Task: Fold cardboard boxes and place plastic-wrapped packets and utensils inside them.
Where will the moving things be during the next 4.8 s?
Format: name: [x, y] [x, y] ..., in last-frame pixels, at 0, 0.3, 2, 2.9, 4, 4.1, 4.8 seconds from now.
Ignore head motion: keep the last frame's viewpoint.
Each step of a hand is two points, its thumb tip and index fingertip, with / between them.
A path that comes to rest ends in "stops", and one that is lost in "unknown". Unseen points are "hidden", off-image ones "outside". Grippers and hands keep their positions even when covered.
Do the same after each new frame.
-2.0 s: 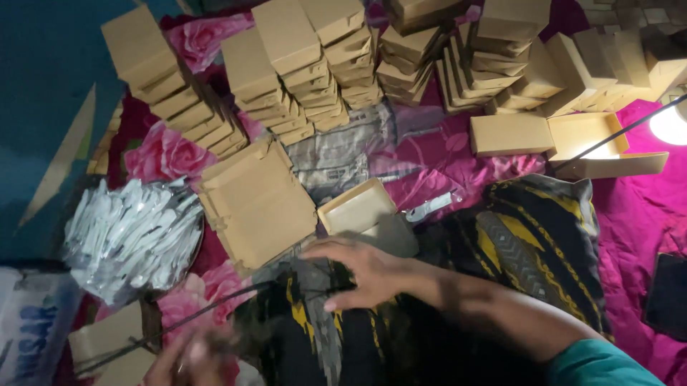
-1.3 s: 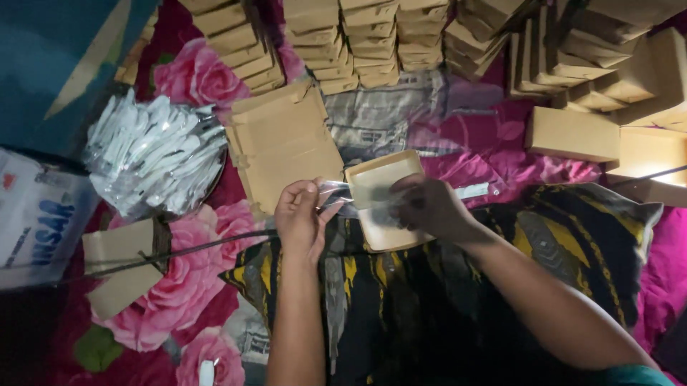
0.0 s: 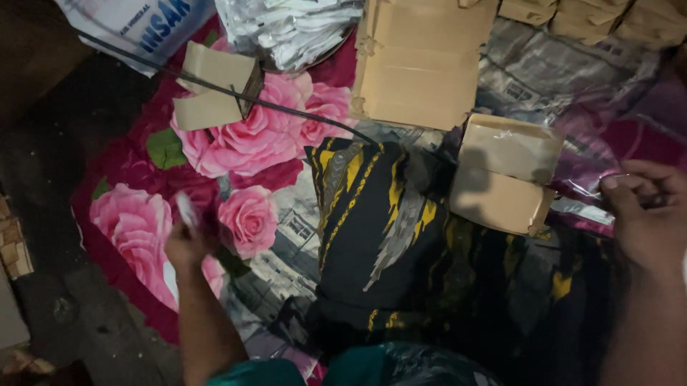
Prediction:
clear plastic sleeve: [564, 166] [556, 167] [626, 148] [610, 163] [638, 175] stops
white paper napkin: [171, 279] [171, 279] hidden [542, 105] [609, 165] [562, 171] [461, 239]
black plastic spork: hidden hidden hidden [533, 121] [592, 177] [552, 180] [463, 230]
plastic-wrapped cutlery packet: [187, 210] [194, 187] stops
small white toothpick packet: hidden hidden hidden hidden [281, 154] [287, 184] [307, 204]
left hand: [193, 222]/[192, 216] [200, 231]/[194, 238] unknown
right hand: [609, 178]/[630, 165] [608, 181]/[622, 164] [626, 171]/[640, 162] [560, 181]/[567, 158] [584, 174]/[572, 182] [544, 186]/[531, 193] [469, 248]/[458, 240]

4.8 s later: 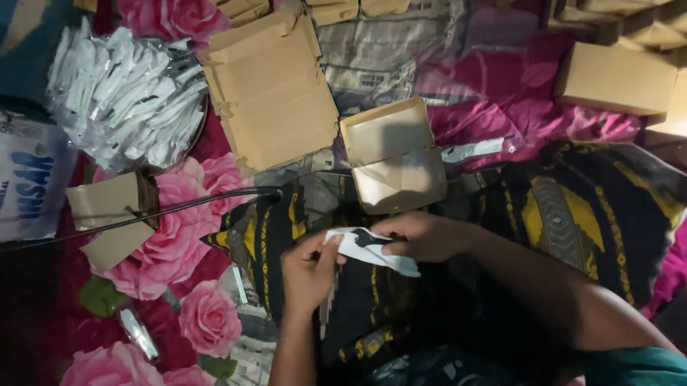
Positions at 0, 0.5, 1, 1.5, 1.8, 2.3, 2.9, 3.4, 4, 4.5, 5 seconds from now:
white paper napkin: [370, 251] [201, 277] [189, 283] [278, 119] [338, 110] [392, 149] [394, 141] [393, 142] [404, 139] [388, 141] [370, 117]
black plastic spork: [372, 239] [401, 139] [389, 158] [390, 166] [444, 119] [422, 123] [423, 119] [434, 106] [448, 105] [440, 100] [382, 133]
left hand: [338, 240]/[340, 236] [179, 286]/[180, 297] [163, 290]/[159, 286] [255, 124]/[240, 111] [311, 109]/[303, 94] [382, 134]/[377, 118] [403, 153]/[391, 123] [372, 133]/[374, 126] [401, 145]/[388, 120] [370, 126]/[369, 125] [350, 125]/[354, 126]
right hand: [385, 252]/[377, 247] [406, 160]/[410, 150] [403, 174]/[404, 157] [401, 192]/[400, 166] [441, 143]/[445, 134] [402, 149]/[418, 145] [403, 135]/[420, 141] [419, 134]/[423, 126] [421, 120]/[433, 131] [418, 122]/[424, 115] [398, 160]/[393, 147]

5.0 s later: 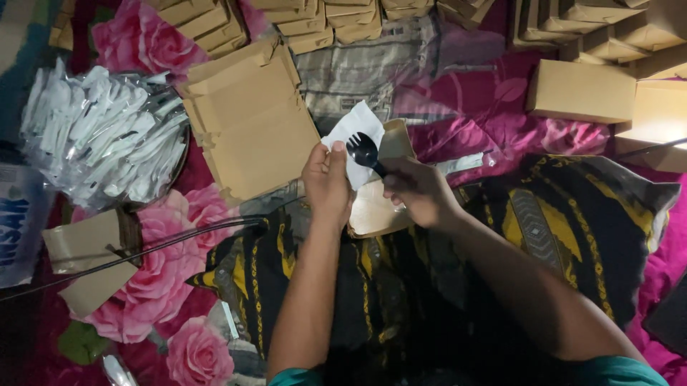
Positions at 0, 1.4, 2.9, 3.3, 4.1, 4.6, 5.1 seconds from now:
white paper napkin: [354, 139] [375, 176] [385, 172] [388, 166] [377, 165] [373, 164] [368, 166]
black plastic spork: [367, 155] [391, 187] [393, 183] [395, 177] [385, 179] [379, 163] [370, 159]
left hand: [335, 149]/[339, 149] [373, 160]/[379, 150] [384, 159]/[377, 156] [375, 162]/[377, 150] [369, 154]/[363, 152] [353, 147]/[347, 148] [333, 139]/[329, 143]
right hand: [385, 181]/[379, 168] [400, 161]/[393, 148] [396, 154]/[401, 147] [397, 147]/[404, 142] [403, 155]/[392, 147] [387, 184]/[386, 175] [384, 188]/[377, 155]

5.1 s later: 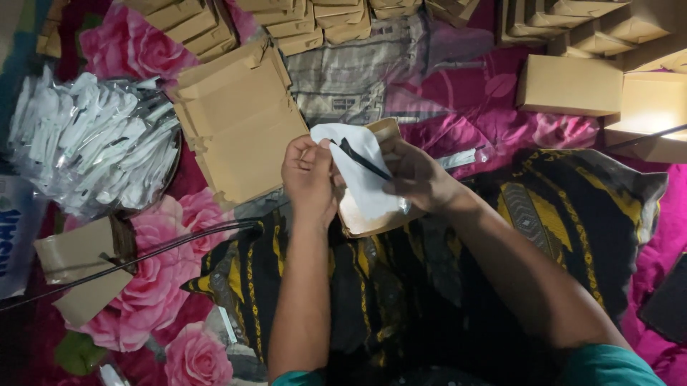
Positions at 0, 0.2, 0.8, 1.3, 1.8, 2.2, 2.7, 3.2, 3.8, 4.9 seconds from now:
white paper napkin: [360, 166] [348, 162] [342, 146] [340, 148] [363, 154] [367, 157] [365, 157] [369, 154] [372, 150] [387, 188]
black plastic spork: [362, 160] [352, 156] [348, 150] [339, 151] [348, 156] [354, 155] [348, 160] [338, 160] hidden hidden
left hand: [324, 140]/[320, 145] [312, 138]/[305, 144] [298, 141]/[290, 132] [301, 147]/[294, 138] [319, 160]/[334, 136] [337, 159]/[336, 166] [340, 150]/[323, 146] [340, 169]/[336, 148] [351, 160]/[345, 151] [370, 176]/[372, 151]
right hand: [376, 188]/[368, 155] [372, 208]/[365, 165] [383, 170]/[379, 155] [384, 158]/[384, 153] [393, 157]/[392, 143] [399, 157]/[396, 143] [403, 156]/[397, 144] [401, 164]/[391, 134] [404, 147]/[402, 136] [374, 179]/[363, 166]

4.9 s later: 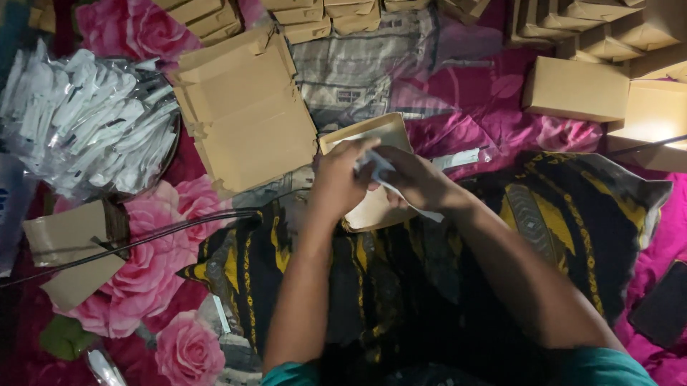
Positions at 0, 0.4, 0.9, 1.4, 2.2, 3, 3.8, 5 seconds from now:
clear plastic sleeve: [393, 192] [393, 192] [393, 192] [393, 192] [393, 192] [393, 192] [367, 176] [325, 141]
white paper napkin: [392, 182] [401, 179] [399, 177] [392, 165] [412, 131] [434, 133] [445, 129] [419, 145]
left hand: [375, 169]/[379, 144] [381, 161]/[381, 126] [377, 149]/[367, 128] [369, 154]/[370, 139] [408, 134]/[404, 111] [416, 155]/[406, 123] [386, 196]/[393, 180] [339, 141]/[338, 134]
right hand: [380, 173]/[368, 160] [388, 163]/[373, 147] [388, 162]/[376, 159] [385, 155]/[383, 164] [420, 130]/[408, 112] [436, 134]/[422, 136] [444, 132]/[437, 135] [419, 152]/[408, 139]

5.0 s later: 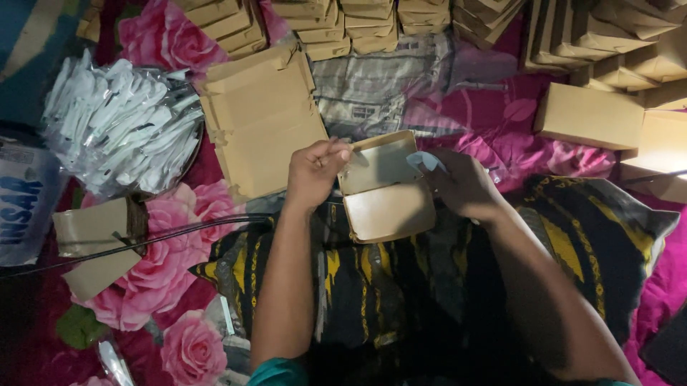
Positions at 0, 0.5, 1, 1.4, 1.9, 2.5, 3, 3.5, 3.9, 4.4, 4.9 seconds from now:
clear plastic sleeve: [337, 153] [317, 134] [307, 108] [351, 142] [383, 178] [392, 172] [395, 180] [395, 186] [393, 185] [394, 178] [389, 189]
white paper napkin: [427, 163] [428, 160] [413, 188] [424, 173] [424, 186] [426, 186] [425, 183] [422, 190] [427, 184] [434, 166] [420, 190]
left hand: [350, 154]/[350, 148] [329, 146]/[311, 125] [304, 127]/[296, 95] [351, 150]/[345, 116] [376, 187]/[388, 148] [381, 190]/[391, 149] [390, 192]/[403, 153] [395, 200]/[407, 172] [388, 198]/[400, 175] [386, 194]/[396, 171] [383, 195]/[400, 168]
right hand: [426, 169]/[417, 156] [426, 163]/[416, 151] [427, 186]/[401, 173] [432, 174]/[414, 165] [431, 187]/[431, 197] [429, 185]/[436, 196] [429, 185]/[424, 188] [427, 191]/[426, 197] [429, 186]/[432, 194] [448, 174]/[435, 164] [430, 192]/[413, 191]

